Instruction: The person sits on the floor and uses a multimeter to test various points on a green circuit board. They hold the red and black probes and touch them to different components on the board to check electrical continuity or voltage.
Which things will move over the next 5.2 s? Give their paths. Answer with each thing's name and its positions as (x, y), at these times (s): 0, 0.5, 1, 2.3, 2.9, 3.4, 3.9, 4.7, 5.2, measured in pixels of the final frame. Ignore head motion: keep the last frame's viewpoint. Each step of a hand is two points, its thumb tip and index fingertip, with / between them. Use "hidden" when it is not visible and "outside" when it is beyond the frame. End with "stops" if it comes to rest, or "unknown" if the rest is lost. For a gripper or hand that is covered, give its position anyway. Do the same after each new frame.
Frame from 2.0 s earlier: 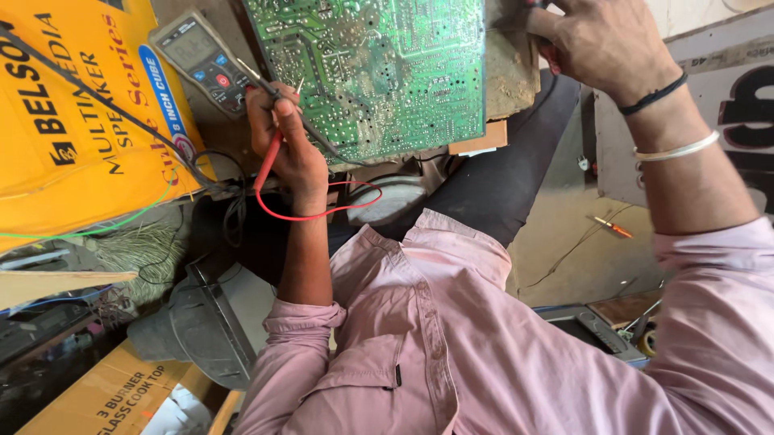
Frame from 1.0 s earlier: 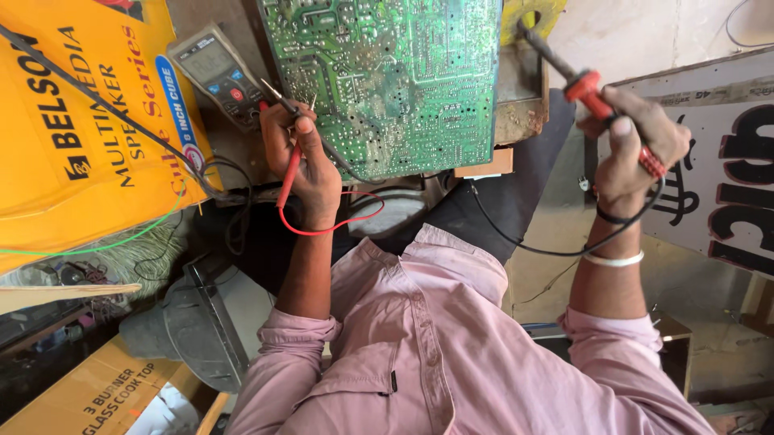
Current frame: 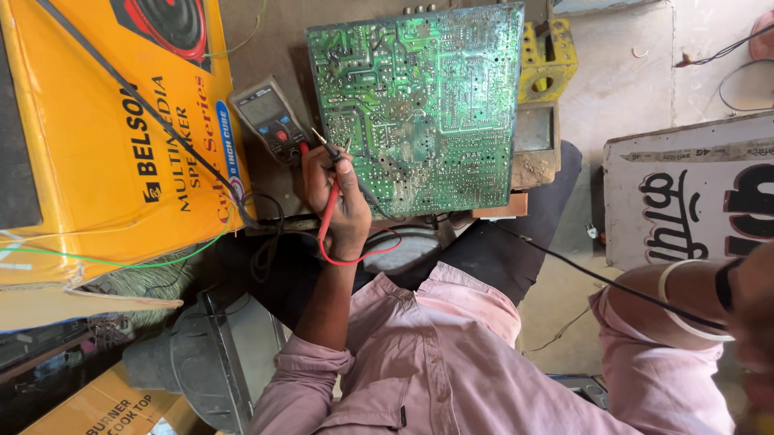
red and black soldering iron: (543, 145) (516, 139) (499, 126) (472, 92) (464, 104) (607, 178) (553, 137) (550, 126) (550, 126)
red multimeter probe: (333, 199) (333, 202) (337, 201) (360, 199) (360, 201) (363, 198) (364, 195) (362, 194) (368, 197)
black multimeter probe: (339, 161) (340, 165) (341, 161) (362, 154) (361, 157) (366, 158) (365, 153) (365, 155) (380, 151)
left hand: (345, 161)/(346, 160) (345, 165)/(343, 161) (349, 161)/(345, 159) (372, 158)/(359, 151) (369, 159)/(359, 153) (377, 161)/(365, 156) (376, 157)/(366, 155) (374, 156)/(365, 151) (380, 164)/(372, 146)
right hand: (731, 195)/(715, 177) (509, 147)/(523, 132) (495, 139)/(506, 123) (470, 112)/(477, 92) (458, 126)/(466, 103) (611, 181)/(615, 171) (546, 153)/(559, 129) (429, 189)/(392, 160) (408, 180)/(379, 159)

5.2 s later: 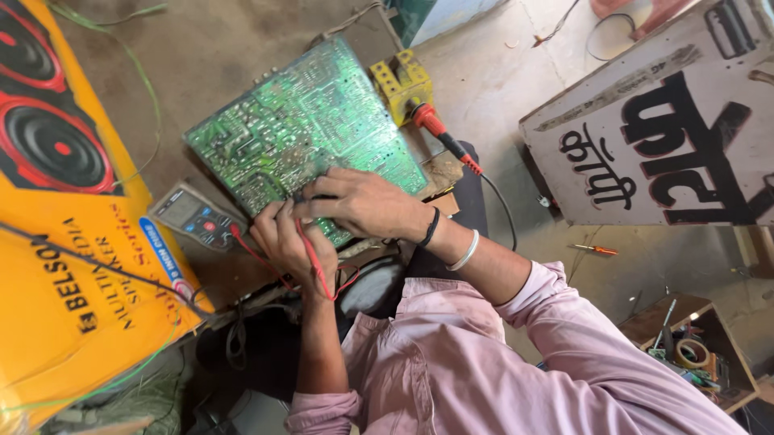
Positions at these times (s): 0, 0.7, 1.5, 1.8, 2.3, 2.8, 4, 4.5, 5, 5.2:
red multimeter probe: (307, 245) (289, 237) (280, 240) (262, 239) (285, 230) (283, 232) (286, 222) stops
black multimeter probe: (300, 202) (375, 166) (369, 186) (370, 184) (364, 201) (366, 202) (472, 213) (397, 182) (360, 191) (355, 187)
left hand: (305, 213)/(294, 200) (285, 229)/(279, 205) (289, 228)/(278, 223) (270, 236)/(264, 222) (295, 215)/(282, 208) (292, 215)/(286, 204) stops
right hand: (333, 217)/(297, 209) (352, 168)/(359, 156) (355, 182)/(357, 171) (354, 184)/(354, 168) (347, 199)/(340, 187) (346, 199)/(338, 188) (444, 232)/(454, 206) (374, 172)/(371, 157) (337, 183)/(335, 173) (339, 182)/(336, 173)

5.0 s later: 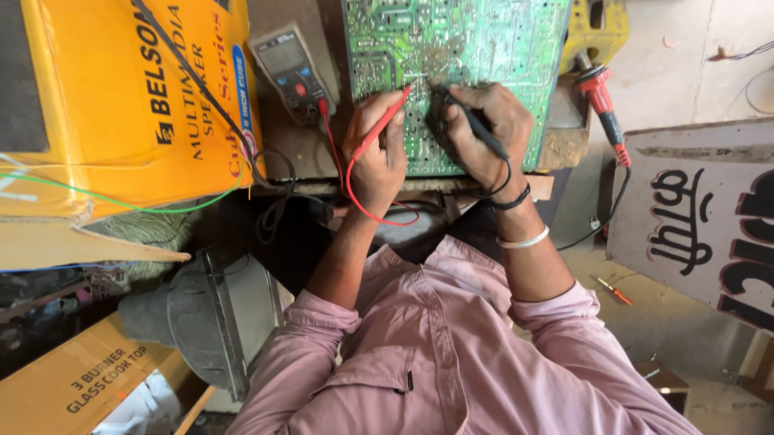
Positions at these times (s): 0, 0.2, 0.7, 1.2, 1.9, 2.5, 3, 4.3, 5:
red multimeter probe: (381, 122) (380, 121) (378, 122) (377, 121) (379, 122) (365, 124) (370, 123) stops
black multimeter probe: (475, 124) (472, 118) (474, 114) (470, 110) (468, 112) (469, 111) (468, 112) (450, 115) (444, 111)
left hand: (398, 109)/(397, 94) (398, 110)/(395, 95) (395, 111)/(392, 95) (394, 112)/(390, 94) (395, 112)/(391, 94) (382, 110)/(380, 93) stops
right hand: (455, 104)/(460, 91) (457, 104)/(461, 91) (458, 97)/(464, 83) (454, 95)/(457, 81) (452, 97)/(456, 84) (452, 95)/(456, 80) (450, 96)/(454, 79) (438, 110)/(434, 91) (431, 111)/(428, 85)

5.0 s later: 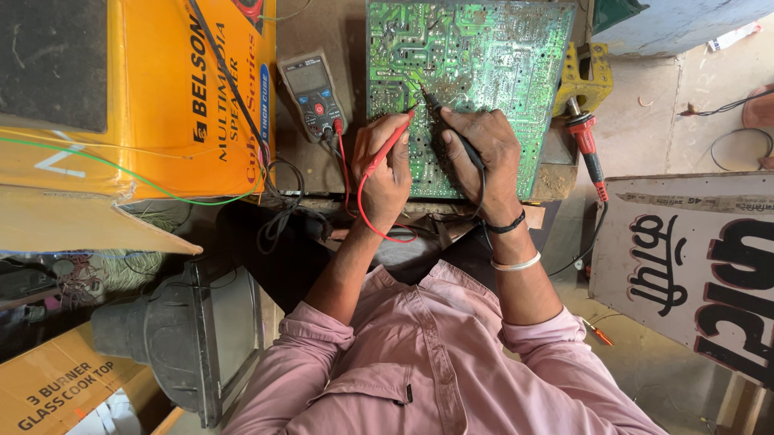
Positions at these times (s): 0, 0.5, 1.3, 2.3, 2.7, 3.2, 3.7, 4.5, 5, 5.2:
black multimeter probe: (458, 134) (452, 135) (456, 134) (452, 127) (469, 133) (518, 212) (504, 203) (502, 202) (551, 192) (541, 182)
right hand: (446, 134)/(446, 110) (439, 139)/(439, 114) (443, 136)/(442, 113) (437, 128)/(438, 108) (457, 128)/(459, 105) (498, 195)/(515, 184) (483, 174)/(493, 167) (479, 174)/(490, 172) (528, 156)/(534, 154) (519, 150)/(526, 145)

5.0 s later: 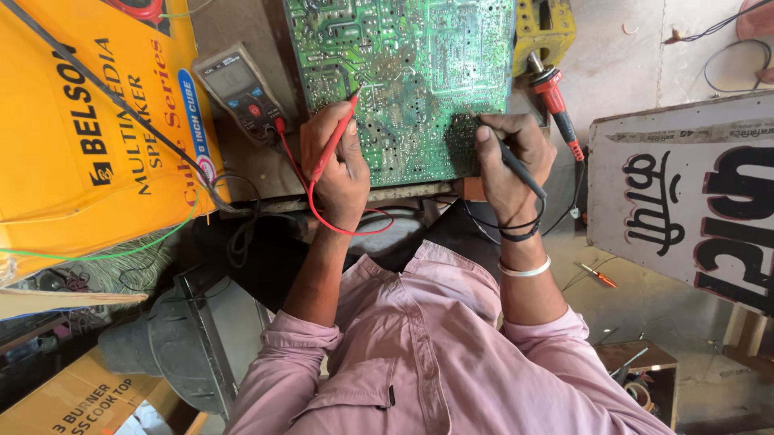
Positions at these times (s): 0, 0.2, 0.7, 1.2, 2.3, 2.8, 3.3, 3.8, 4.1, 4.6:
black multimeter probe: (513, 162) (500, 153) (481, 153) (478, 151) (481, 132) (490, 130) (486, 129) (484, 129) (513, 149) (530, 150)
right hand: (482, 126)/(489, 122) (471, 121)/(478, 114) (451, 130)/(461, 121) (448, 129)/(458, 118) (452, 104)/(461, 98) (463, 99)/(472, 92) (458, 100)/(465, 91) (455, 101)/(463, 92) (487, 109)/(495, 102) (514, 115)/(520, 111)

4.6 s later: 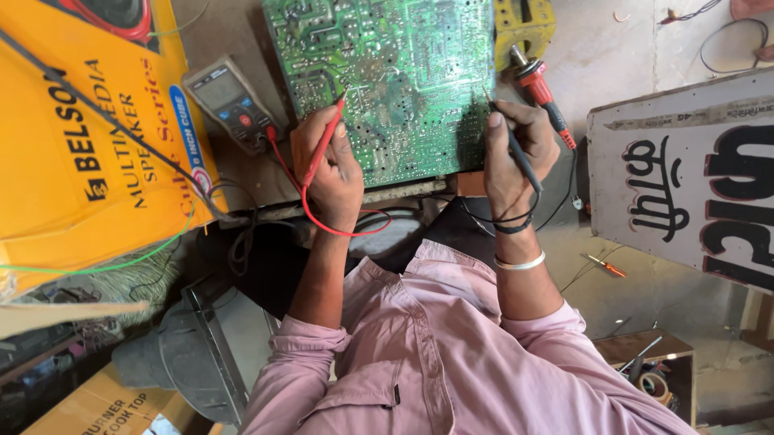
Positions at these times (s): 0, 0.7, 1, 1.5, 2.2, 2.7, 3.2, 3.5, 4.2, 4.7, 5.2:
black multimeter probe: (515, 146) (518, 138) (528, 142) (516, 135) (528, 123) (518, 125) (521, 129) (507, 112) (505, 111) (510, 111) (511, 113)
right hand: (497, 112)/(503, 108) (507, 98)/(505, 101) (520, 102)/(514, 109) (507, 97)/(505, 103) (512, 81)/(510, 88) (507, 82)/(506, 90) (509, 84)/(507, 90) (492, 75)/(492, 79) (490, 72)/(493, 75) (498, 68)/(497, 74) (498, 70)/(499, 72)

